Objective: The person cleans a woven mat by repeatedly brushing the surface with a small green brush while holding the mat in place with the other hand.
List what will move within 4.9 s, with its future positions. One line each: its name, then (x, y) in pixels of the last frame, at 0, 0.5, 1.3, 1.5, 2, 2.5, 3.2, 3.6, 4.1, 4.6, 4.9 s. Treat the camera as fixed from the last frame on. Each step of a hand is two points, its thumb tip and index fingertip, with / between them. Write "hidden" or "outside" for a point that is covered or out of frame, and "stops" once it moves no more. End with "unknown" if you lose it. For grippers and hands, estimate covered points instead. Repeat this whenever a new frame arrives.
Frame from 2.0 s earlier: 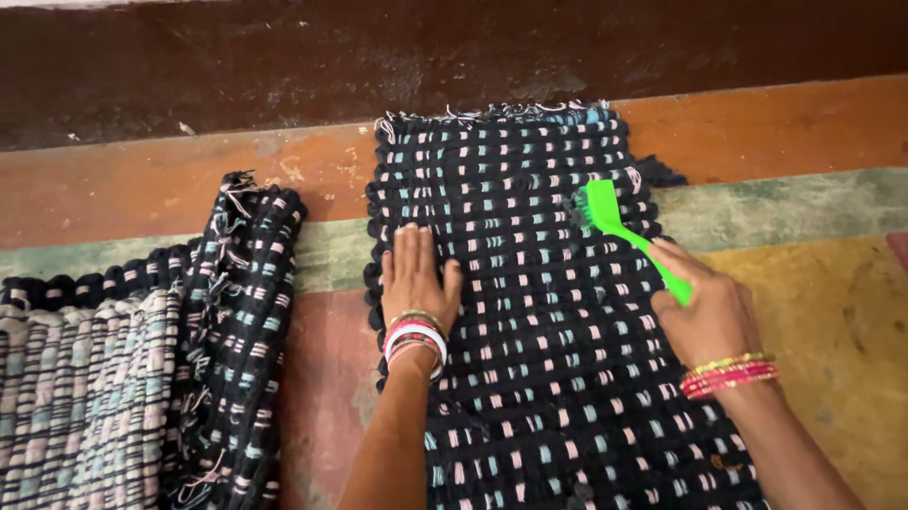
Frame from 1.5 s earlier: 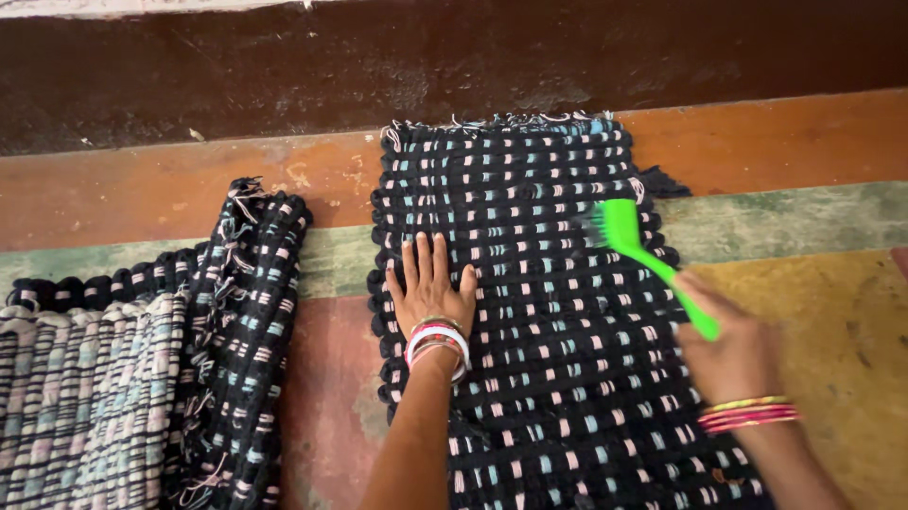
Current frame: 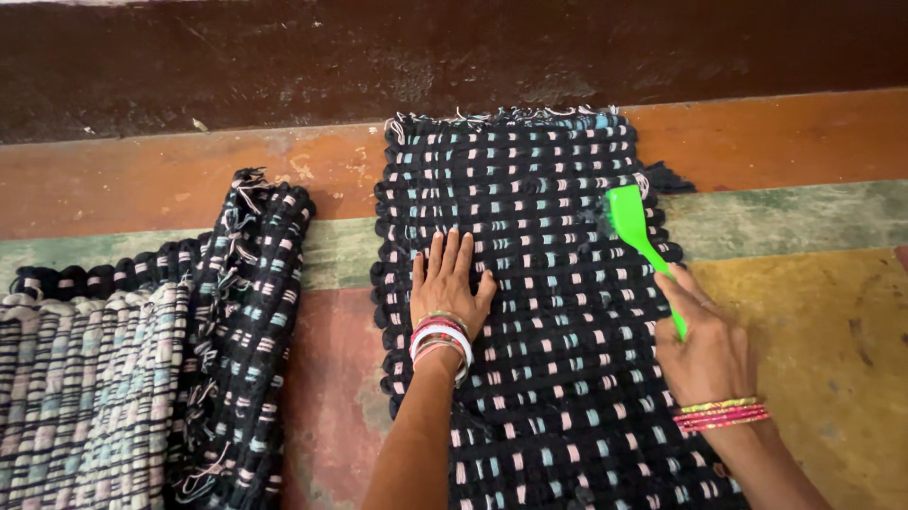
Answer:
small green scrub brush: (644, 246) (605, 243) (587, 258) (516, 271) (615, 260) (650, 260) (672, 255) (590, 265) (664, 259) (690, 254) (559, 275)
left hand: (489, 274)/(464, 232) (489, 273)/(459, 229) (451, 270)/(423, 235) (447, 271)/(426, 236) (473, 273)/(446, 228) (482, 268)/(444, 230) (503, 270)/(471, 226) (506, 274)/(508, 235) (509, 277)/(501, 235) (484, 262)/(449, 225) (483, 276)/(458, 230)
right hand: (670, 319)/(659, 275) (647, 296)/(629, 264) (625, 315)/(614, 276) (568, 333)/(550, 295) (653, 314)/(646, 272) (699, 321)/(692, 283) (709, 314)/(704, 271) (638, 335)/(629, 290) (699, 326)/(693, 282) (717, 317)/(716, 275) (613, 342)/(599, 298)

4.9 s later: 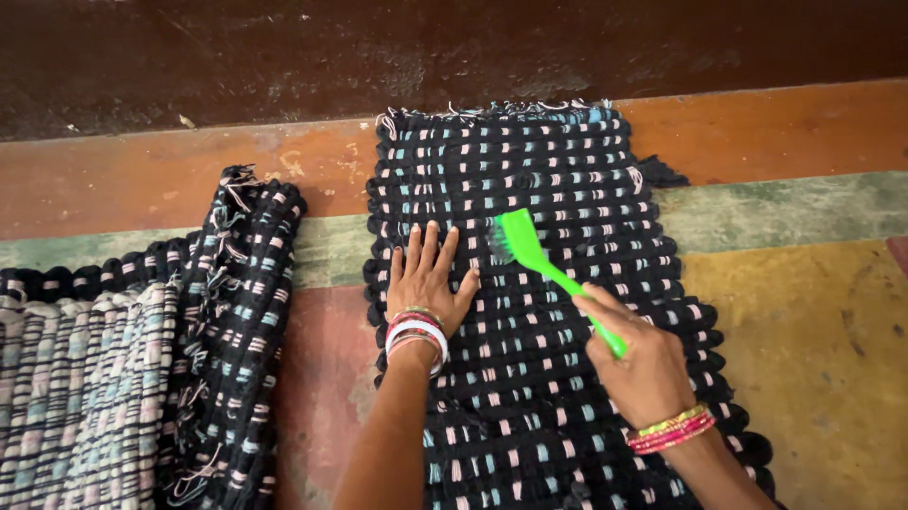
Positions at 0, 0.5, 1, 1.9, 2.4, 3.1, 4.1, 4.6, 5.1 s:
small green scrub brush: (550, 272) (537, 267) (614, 248) (520, 282) (602, 256) (631, 264) (664, 255) (623, 261) (532, 271)
left hand: (475, 273)/(450, 227) (450, 264)/(416, 230) (442, 257)/(416, 233) (432, 258)/(409, 233) (474, 272)/(478, 223) (508, 264)/(469, 223) (488, 277)/(460, 229) (464, 273)/(423, 232) (428, 270)/(414, 229)
right hand: (605, 339)/(590, 295) (585, 336)/(572, 293) (652, 309)/(645, 264) (576, 347)/(557, 302) (645, 328)/(637, 282) (673, 337)/(668, 290) (701, 322)/(694, 278) (663, 328)/(651, 285) (585, 336)/(570, 293)

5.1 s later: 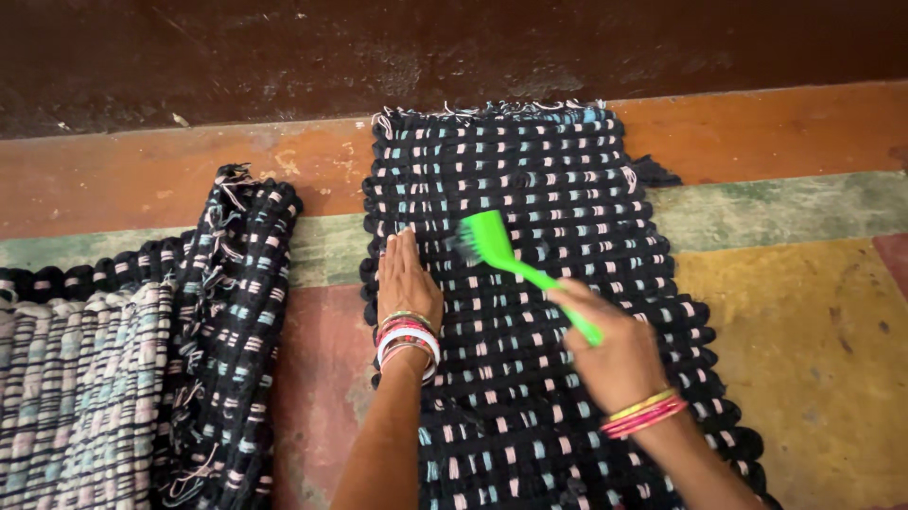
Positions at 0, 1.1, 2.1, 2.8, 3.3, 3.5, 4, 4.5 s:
small green scrub brush: (521, 269) (574, 257) (685, 249) (679, 250) (637, 253) (611, 253) (614, 259) (554, 253)
left hand: (419, 269)/(405, 228) (457, 270)/(451, 229) (474, 261)/(461, 224) (471, 261)/(459, 226) (472, 265)/(451, 224) (452, 257)/(409, 225) (439, 267)/(418, 231) (433, 268)/(414, 224)
right hand: (573, 332)/(558, 290) (618, 335)/(611, 289) (715, 310)/(714, 266) (708, 314)/(711, 271) (675, 315)/(674, 272) (643, 320)/(644, 273) (659, 321)/(656, 277) (604, 310)/(597, 270)

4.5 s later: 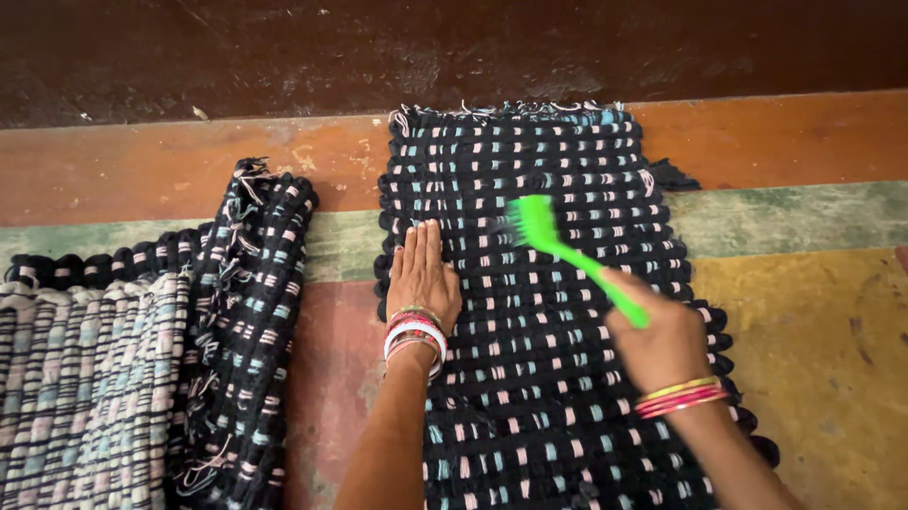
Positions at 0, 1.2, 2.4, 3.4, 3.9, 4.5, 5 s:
small green scrub brush: (569, 254) (595, 253) (654, 246) (604, 258) (511, 269) (519, 277) (636, 241)
left hand: (446, 266)/(428, 221) (488, 264)/(469, 221) (507, 265)/(483, 219) (414, 253)/(408, 234) (416, 255)/(405, 233) (450, 263)/(421, 237) (479, 265)/(472, 218)
right hand: (619, 313)/(613, 272) (634, 312)/(640, 274) (690, 305)/(699, 272) (632, 306)/(639, 271) (556, 323)/(557, 287) (559, 326)/(562, 289) (671, 297)/(680, 267)

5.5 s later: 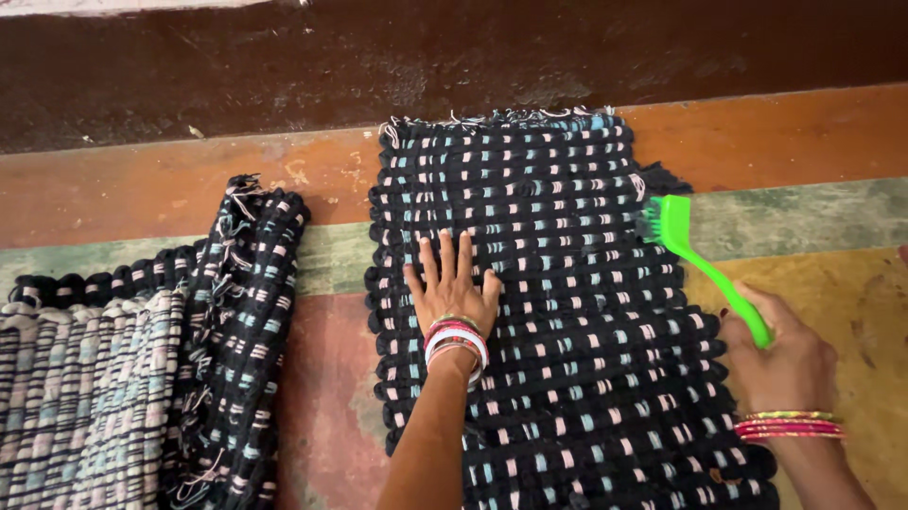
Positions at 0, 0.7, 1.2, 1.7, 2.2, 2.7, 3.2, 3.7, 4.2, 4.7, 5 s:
small green scrub brush: (699, 262) (695, 249) (653, 265) (571, 282) (584, 278) (704, 254) (666, 249) (621, 258) (607, 263) (614, 257) (652, 270)
left hand: (489, 274)/(461, 233) (479, 266)/(451, 228) (477, 267)/(453, 228) (486, 275)/(460, 231) (490, 284)/(472, 235) (525, 299)/(499, 254) (534, 283)/(502, 235) (480, 279)/(454, 236) (510, 314)/(548, 284) (511, 324)/(530, 295) (444, 309)/(418, 279)
right hand: (726, 316)/(738, 286) (731, 301)/(739, 277) (698, 310)/(704, 284) (620, 332)/(622, 298) (625, 330)/(631, 299) (732, 304)/(744, 277) (704, 298)/(710, 265) (652, 312)/(658, 280) (650, 316)/(655, 285) (658, 304)/(666, 273) (678, 313)/(685, 283)

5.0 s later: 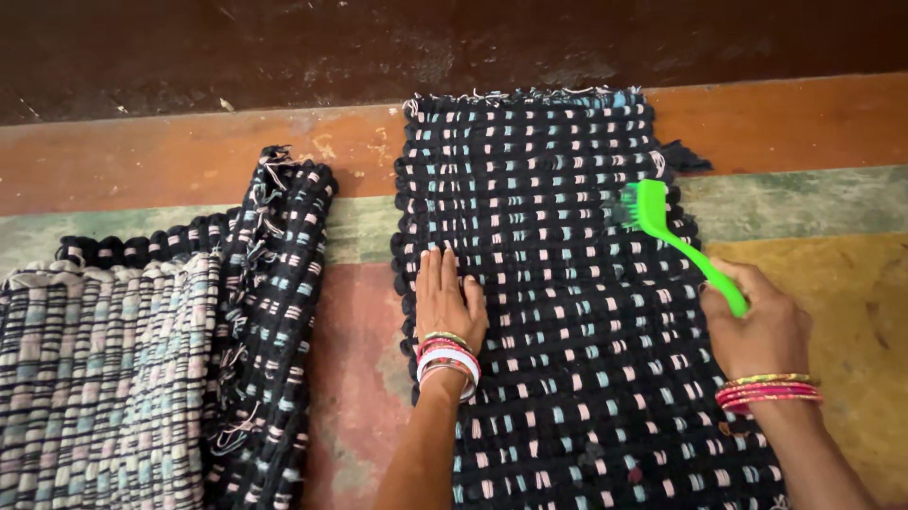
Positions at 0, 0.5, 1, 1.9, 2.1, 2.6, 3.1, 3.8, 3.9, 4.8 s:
small green scrub brush: (680, 244) (560, 254) (508, 283) (623, 255) (664, 252) (706, 263) (695, 265) (704, 271) (694, 266) (561, 277)
left hand: (469, 278)/(444, 249) (450, 278)/(423, 247) (452, 284)/(423, 246) (487, 286)/(445, 244) (491, 283)/(473, 234) (506, 276)/(495, 235) (512, 276)/(491, 236) (508, 282)/(494, 240) (495, 275)/(471, 236) (464, 282)/(435, 236)
right hand: (703, 286)/(712, 257) (603, 299)/(602, 277) (537, 319)/(539, 286) (666, 299)/(669, 276) (702, 293)/(709, 267) (745, 307)/(751, 280) (736, 312)/(742, 286) (744, 319)/(751, 293) (725, 313)/(735, 289) (611, 326)/(610, 303)

